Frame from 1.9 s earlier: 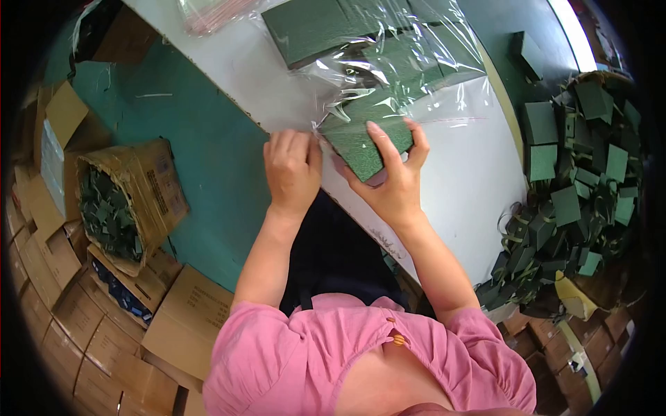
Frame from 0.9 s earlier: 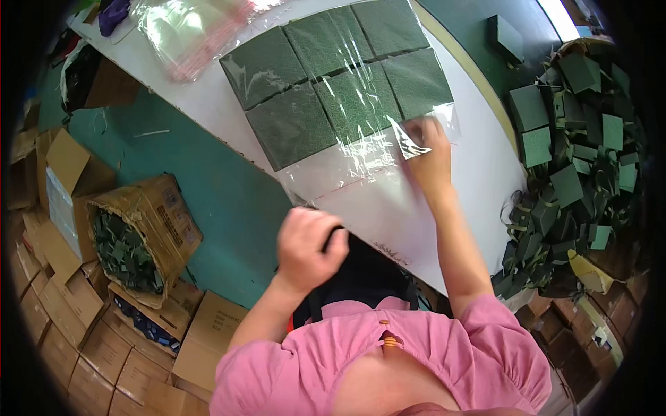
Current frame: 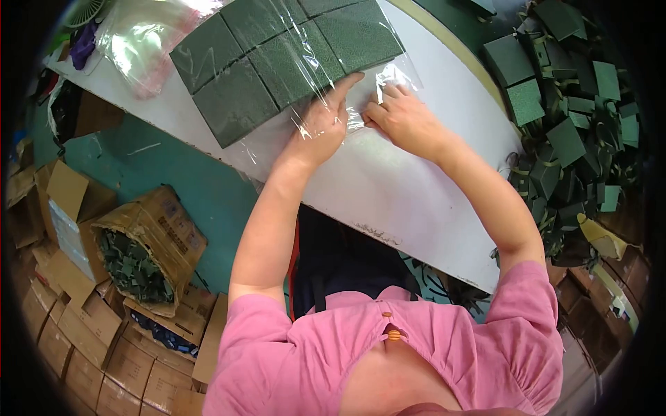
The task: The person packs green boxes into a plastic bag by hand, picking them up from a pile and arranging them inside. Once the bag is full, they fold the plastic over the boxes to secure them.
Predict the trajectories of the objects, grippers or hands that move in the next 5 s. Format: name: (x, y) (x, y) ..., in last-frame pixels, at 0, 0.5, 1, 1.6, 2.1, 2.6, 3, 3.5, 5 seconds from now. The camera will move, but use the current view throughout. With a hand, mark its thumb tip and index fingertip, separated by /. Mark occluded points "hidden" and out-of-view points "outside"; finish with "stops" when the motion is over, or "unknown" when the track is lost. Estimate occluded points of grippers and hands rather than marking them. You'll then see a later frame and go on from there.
clear plastic bag of green boxes: (291, 73) (290, 66) (287, 65) (284, 64) (284, 43) (295, 13) hidden hidden hidden
green box: (235, 102) (235, 102) (235, 102) (235, 102) (237, 96) (232, 44) hidden hidden hidden
left hand: (342, 102)/(356, 78) (317, 177)/(322, 148) (249, 169)/(256, 158) (225, 147)/(218, 152) (210, 130)/(207, 122) (210, 91)/(199, 77) unknown
right hand: (371, 124)/(373, 120) (427, 251)/(428, 249) (412, 87)/(413, 86) (409, 39)/(418, 41) (391, 31)/(393, 48) (411, 24)/(401, 12) unknown

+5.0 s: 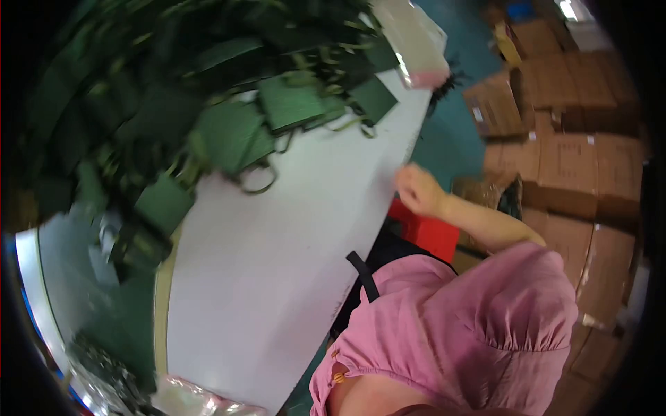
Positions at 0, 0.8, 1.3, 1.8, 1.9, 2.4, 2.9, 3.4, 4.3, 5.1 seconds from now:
clear plastic bag: hidden hidden (193, 405) (200, 405) (205, 407) (234, 355) (259, 365) (259, 365) (211, 352) (233, 360)
green box with ribbon handles: hidden hidden hidden hidden (374, 105) (374, 105) (374, 105) (312, 270) (306, 296) (306, 296)
green box with ribbon handles: hidden hidden hidden hidden hidden hidden hidden (317, 186) (336, 189) (329, 205)
open green box tray with white lining: hidden hidden hidden hidden hidden hidden (387, 100) (387, 100) (415, 92) (408, 28)
left hand: (300, 342)/(302, 339) (306, 367)/(313, 370) (216, 403)/(215, 400) (200, 415)/outside outside (255, 363)/(243, 357) (292, 278)/(263, 277) (334, 286)/(307, 272) (232, 337)/(207, 344) (277, 321)/(253, 327)
right hand: (400, 189)/(394, 184) (380, 241)/(381, 236) (315, 217)/(315, 208) (344, 202)/(340, 192) (373, 211)/(367, 203) (334, 40)/(341, 13) (314, 140)/(325, 90) (329, 205)/(314, 184) (409, 109)/(436, 81) (355, 240)/(336, 222)

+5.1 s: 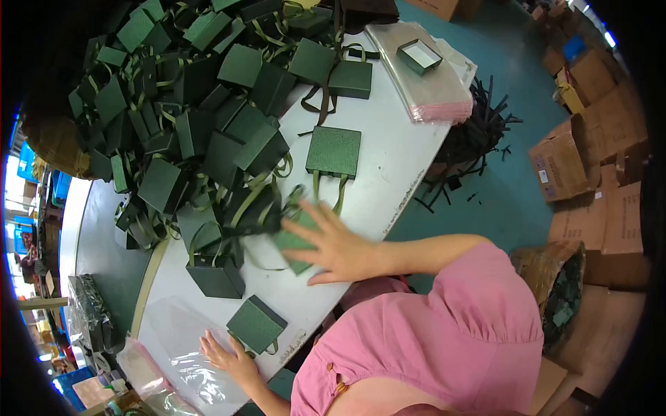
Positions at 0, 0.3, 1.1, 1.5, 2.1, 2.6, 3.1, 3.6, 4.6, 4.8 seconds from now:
clear plastic bag: (193, 359) (198, 361) (204, 354) (204, 354) (204, 354) (199, 354) (199, 347) (193, 328) (201, 339) (202, 341)
green box with ribbon handles: (257, 324) (257, 324) (242, 336) (226, 341) (239, 360) (169, 328) hidden hidden hidden hidden
green box with ribbon handles: (302, 241) (262, 274) (289, 280) (282, 292) (226, 352) (175, 350) (183, 369) (182, 371) (151, 355) (151, 355)
left hand: (230, 337)/(206, 331) (238, 342)/(226, 327) (262, 355)/(229, 343) (238, 364)/(219, 351) (221, 372)/(202, 365) (208, 355)/(197, 354) (179, 385)/(185, 382) (192, 382)/(171, 386) (232, 411)/(215, 411) (227, 394)/(209, 393)
right hand: (312, 283)/(286, 253) (278, 299)/(248, 278) (316, 299)/(274, 290) (313, 294)/(280, 300) (255, 360)/(217, 359) (177, 342)/(177, 339) (198, 354)/(183, 370) (211, 370)/(182, 370) (200, 360)/(177, 360) (219, 291)/(194, 277)

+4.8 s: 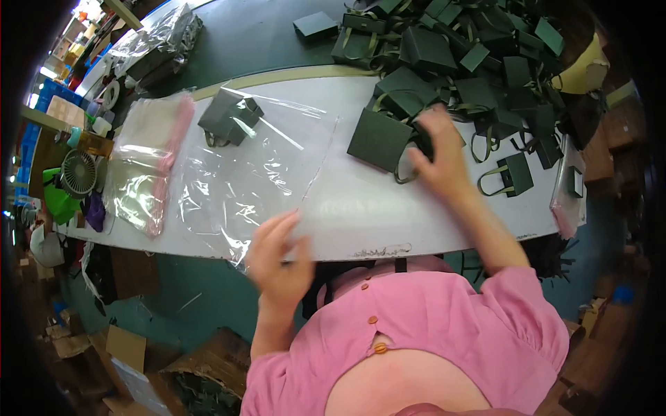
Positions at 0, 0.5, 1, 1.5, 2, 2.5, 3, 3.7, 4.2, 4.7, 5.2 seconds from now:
clear plastic bag: (255, 166) (255, 166) (255, 166) (255, 166) (239, 168) (246, 165) (244, 168) (244, 168) (244, 168) (228, 176) (241, 150)
green box with ribbon handles: (379, 139) (382, 181) (380, 185) hidden hidden hidden hidden hidden hidden hidden hidden
green box with ribbon handles: (427, 135) (461, 151) (396, 167) (438, 163) (290, 212) (192, 154) (201, 150) stops
green box with ribbon handles: (405, 92) (405, 92) (405, 92) (405, 92) (405, 92) (405, 92) (405, 92) (363, 209) (360, 225) hidden hidden
green box with ribbon handles: hidden (337, 89) (337, 89) (337, 89) (337, 89) (337, 89) (338, 83) (411, 127) (368, 206) (214, 198) (201, 180)
left hand: (298, 235)/(290, 213) (379, 194)/(375, 157) (363, 182)/(366, 154) (369, 206)/(370, 195) (219, 217)/(200, 200) (223, 252)/(212, 243) (356, 161)/(349, 127) (364, 250)/(350, 209) (233, 226)/(222, 214) (217, 232)/(203, 225) (247, 226)/(245, 229)
right hand: (413, 152)/(421, 120) (463, 179)/(467, 134) (397, 207)/(395, 157) (441, 197)/(440, 150) (328, 233)/(283, 199) (210, 183)/(196, 147) (344, 97)/(332, 71) (421, 158)/(404, 114) (388, 240)/(360, 203) (244, 218)/(205, 199) (217, 210)/(191, 180)

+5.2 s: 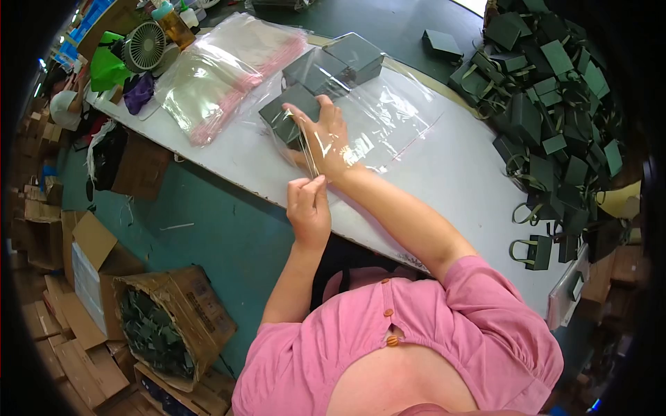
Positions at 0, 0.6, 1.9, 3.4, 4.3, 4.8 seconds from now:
clear plastic bag: (349, 109) (342, 117) (372, 115) (347, 124) (341, 107) (341, 107)
green box with ribbon handles: (289, 114) (261, 118) stops
green box with ribbon handles: hidden hidden (479, 202) (369, 115) (360, 98) (360, 98)
green box with ribbon handles: hidden hidden (481, 131) (481, 131) (476, 162) (496, 205)
green box with ribbon handles: hidden hidden (466, 78) (466, 78) (466, 78) (475, 123)
left hand: (322, 181)/(320, 182) (302, 195)/(300, 195) (449, 164)/(435, 127) (307, 179)/(312, 140) (471, 109)/(467, 78) (458, 149)/(470, 102)
right hand: (290, 150)/(286, 108) (310, 166)/(294, 148) (475, 226)/(485, 192) (364, 148)/(368, 106) (471, 188)/(483, 152) (489, 232)/(509, 198)

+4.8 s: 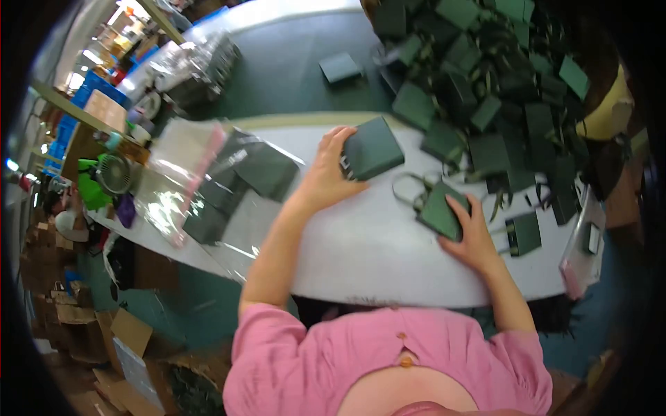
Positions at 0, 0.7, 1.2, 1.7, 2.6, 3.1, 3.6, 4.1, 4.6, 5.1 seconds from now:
clear plastic bag: (245, 198) (245, 198) (235, 203) (247, 218) stops
green box with ribbon handles: (444, 210) (387, 226) (277, 236) (374, 239) (394, 269) (386, 271) (389, 275) stops
green box with ribbon handles: (371, 148) hidden hidden (327, 243) (345, 261) (340, 263) (341, 267) (341, 271) stops
left hand: (362, 183)/(353, 132) (255, 252)/(240, 231) (243, 253)/(219, 243) (271, 269)/(265, 265) (285, 254)/(301, 256) (325, 287)/(313, 263) (332, 295)/(315, 274) (332, 290)/(326, 281) (326, 289)/(329, 286) (312, 281)/(322, 266)
right hand: (443, 243)/(451, 200) (407, 254)/(380, 227) (302, 261)/(266, 245) (364, 266)/(358, 257) (395, 284)/(374, 253) (391, 283)/(375, 289) (399, 287)/(379, 255) (398, 294)/(377, 255) (398, 296)/(380, 296) (396, 297)/(379, 295)

